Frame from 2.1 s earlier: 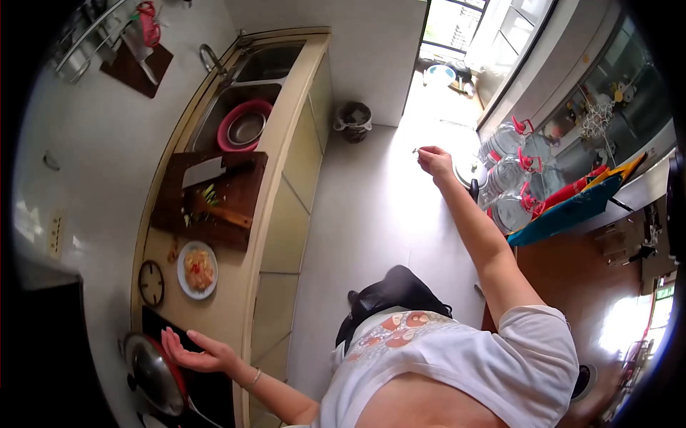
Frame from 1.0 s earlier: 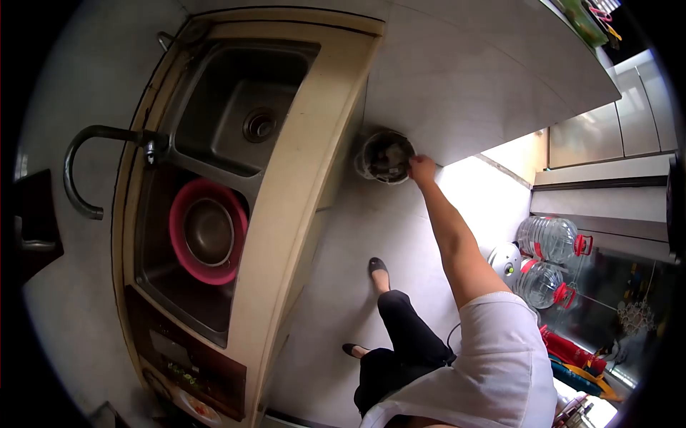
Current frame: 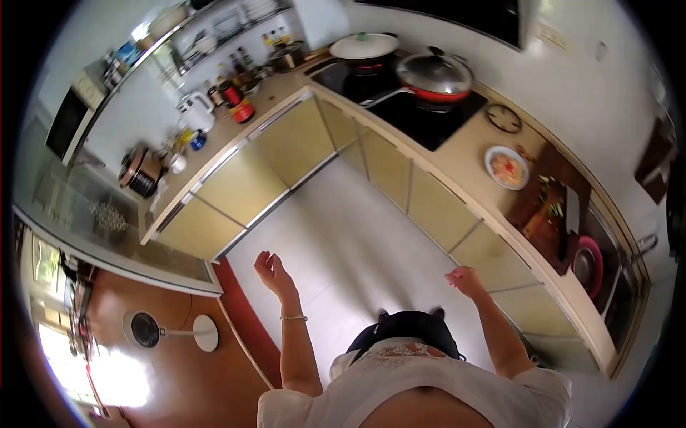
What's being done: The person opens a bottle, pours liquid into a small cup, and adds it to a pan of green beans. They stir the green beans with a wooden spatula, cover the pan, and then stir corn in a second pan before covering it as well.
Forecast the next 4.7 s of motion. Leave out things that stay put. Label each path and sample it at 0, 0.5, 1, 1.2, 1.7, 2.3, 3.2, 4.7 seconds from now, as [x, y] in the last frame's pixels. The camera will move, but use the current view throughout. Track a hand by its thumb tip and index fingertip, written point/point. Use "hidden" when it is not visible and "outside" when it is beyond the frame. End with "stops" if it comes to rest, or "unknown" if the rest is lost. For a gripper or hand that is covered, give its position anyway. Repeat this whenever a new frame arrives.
gold bottle cap: hidden [272, 97] [272, 97] [272, 97] [275, 101] hidden hidden [241, 88]
left hand: [276, 258]/[266, 252] [221, 199]/[216, 196] [207, 153]/[204, 153] [213, 134]/[206, 133] [225, 99]/[215, 94] [230, 95]/[222, 89] stops
right hand: [447, 278]/[451, 281] [327, 167]/[331, 166] [287, 123]/[290, 121] [279, 112]/[282, 107] [271, 104]/[275, 97] [242, 84]/[243, 78] [217, 84]/[214, 82] [222, 75]/[218, 72]

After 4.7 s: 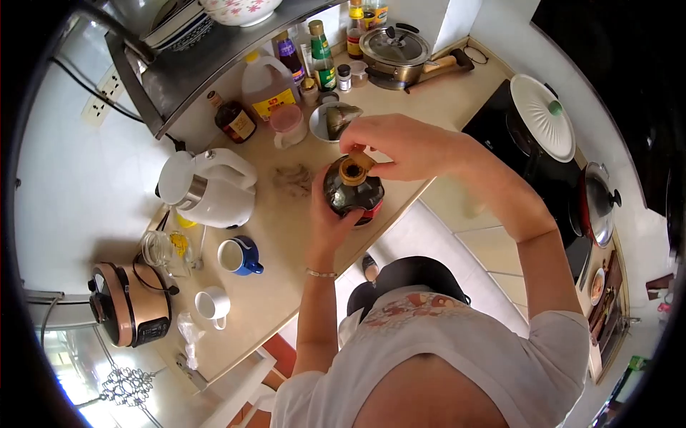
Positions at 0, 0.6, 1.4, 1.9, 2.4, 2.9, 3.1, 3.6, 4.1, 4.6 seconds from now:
large dark soy sauce bottle with red label: [354, 190] [358, 187] [354, 193] [344, 189] [332, 179] [338, 179] [365, 167] [400, 110] [392, 112] [392, 112]
gold bottle cap: [363, 159] [359, 166] [355, 173] [295, 158] [295, 158] [316, 159] [358, 146] [410, 73] [410, 66] [410, 66]
left hand: [358, 209]/[332, 169] [358, 207]/[328, 169] [360, 209]/[331, 170] [345, 191]/[313, 160] [321, 184]/[303, 152] [354, 211]/[334, 182] [360, 186]/[350, 174] [411, 138]/[383, 110] [389, 174]/[371, 152] [327, 116]/[331, 121]
right hand: [374, 167]/[353, 148] [357, 184]/[360, 151] [360, 184]/[345, 158] [468, 209]/[471, 196] [461, 232]/[465, 218] [357, 213]/[379, 167] [374, 196]/[399, 156] [399, 142]/[417, 117] [420, 171]/[432, 152] [460, 229]/[463, 215]

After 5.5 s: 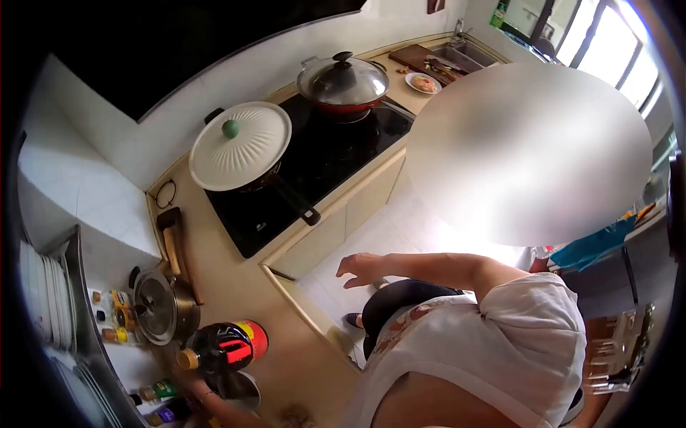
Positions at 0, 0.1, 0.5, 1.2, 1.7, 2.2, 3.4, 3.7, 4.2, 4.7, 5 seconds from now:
small glass spice jar: [190, 381] [189, 384] [188, 392] [478, 255] [525, 155] [494, 115] [448, 87] [434, 86] [420, 82] stops
black spice jar cap: [179, 387] [179, 391] [178, 399] [466, 276] [529, 144] [506, 99] [464, 66] [469, 80] [473, 84] stops
left hand: [183, 358]/[177, 357] [187, 360]/[181, 356] [184, 394]/[170, 394] [482, 272]/[470, 246] [543, 161]/[531, 142] [499, 112]/[495, 107] [454, 86]/[451, 83] [438, 86]/[435, 81] [423, 84]/[420, 80] [418, 85]/[415, 80] [417, 84]/[414, 79]

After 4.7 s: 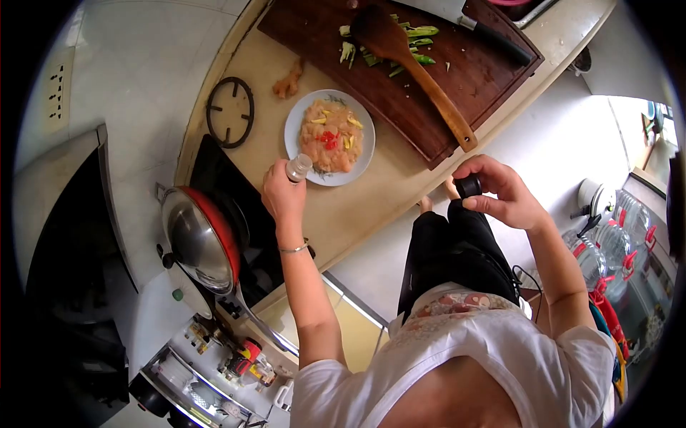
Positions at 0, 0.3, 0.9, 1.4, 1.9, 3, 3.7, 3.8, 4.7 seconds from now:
small glass spice jar: [298, 168] [299, 163] [301, 162] [309, 202] [337, 315] [319, 394] [272, 394] [263, 392] [223, 361]
black spice jar cap: [467, 186] [469, 182] [477, 169] [371, 192] [333, 325] [313, 402] [269, 395] [259, 392] [220, 362]
left hand: [299, 173]/[290, 165] [297, 170]/[287, 162] [297, 168]/[288, 159] [314, 198]/[305, 194] [352, 300]/[340, 299] [318, 392]/[313, 391] [271, 391]/[270, 392] [262, 389]/[261, 390] [223, 360]/[219, 362]
right hand: [468, 204]/[461, 176] [470, 198]/[463, 171] [477, 188]/[470, 160] [383, 205]/[357, 189] [341, 333]/[332, 318] [318, 402]/[310, 402] [262, 377]/[247, 372] [258, 368]/[241, 361] [257, 362]/[243, 353]

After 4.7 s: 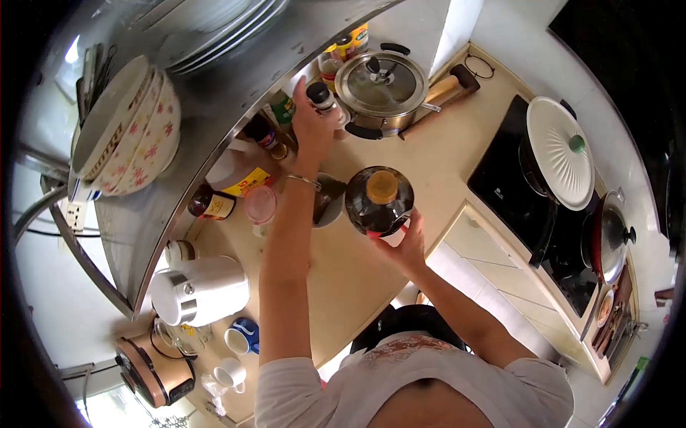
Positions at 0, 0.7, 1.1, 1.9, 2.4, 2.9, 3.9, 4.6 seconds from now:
large dark soy sauce bottle with red label: [379, 201] [377, 205] [378, 217] [431, 244] stops
gold bottle cap: [382, 187] [372, 192] [353, 206] hidden hidden hidden hidden hidden
small glass spice jar: [326, 106] [328, 141] [327, 145] hidden hidden hidden hidden hidden
black spice jar cap: [317, 92] [322, 134] [319, 137] hidden hidden hidden hidden hidden
wooden spatula: [607, 329] [607, 329] [607, 329] [607, 329] [607, 329] [611, 326] [622, 338] [625, 306]
steel wok lid with black knob: [613, 238] [613, 238] [613, 238] [613, 238] [613, 238] [613, 238] [611, 242] [607, 212]
left hand: [336, 106]/[315, 86] [335, 144]/[324, 127] [327, 147]/[324, 132] [371, 129]/[357, 109] [585, 259]/[585, 245] [611, 301]/[610, 294] [634, 258]/[641, 252] [637, 220]/[640, 214]
right hand: [376, 237]/[409, 203] [373, 242]/[405, 203] [374, 258]/[397, 229] [481, 338]/[484, 330] [580, 364]/[580, 365] [599, 343]/[603, 344] [610, 357]/[610, 354] [628, 326]/[629, 321]

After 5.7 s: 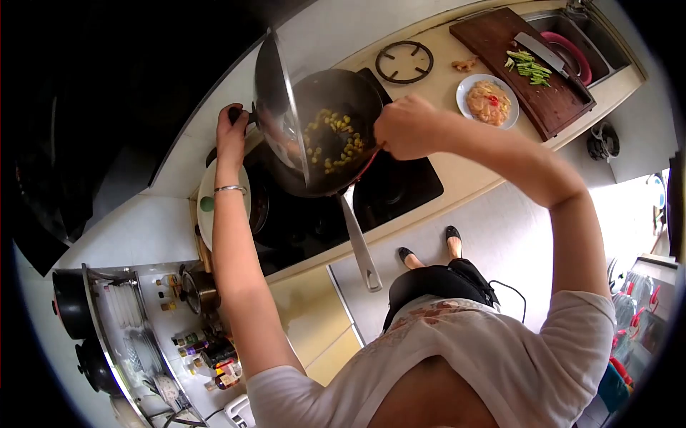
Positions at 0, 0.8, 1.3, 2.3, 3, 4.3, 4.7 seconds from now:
wooden spatula: [368, 153] [337, 142] [321, 136] hidden [345, 82] [346, 120] [341, 113]
yellow-green vegetable pieces: [334, 140] [338, 141] [323, 145] [344, 136] [319, 130] [323, 142] [323, 141]
left hand: [245, 112]/[242, 105] [239, 113]/[239, 107] [234, 119]/[233, 113] [244, 110]/[244, 104] [231, 117]/[231, 111] [241, 115]/[239, 109] [240, 116]/[238, 110]
right hand: [393, 142]/[390, 140] [395, 110]/[390, 110] [343, 140]/[338, 139] [386, 107]/[383, 105] [354, 80]/[349, 76] [369, 126]/[366, 125] [365, 104]/[362, 104]

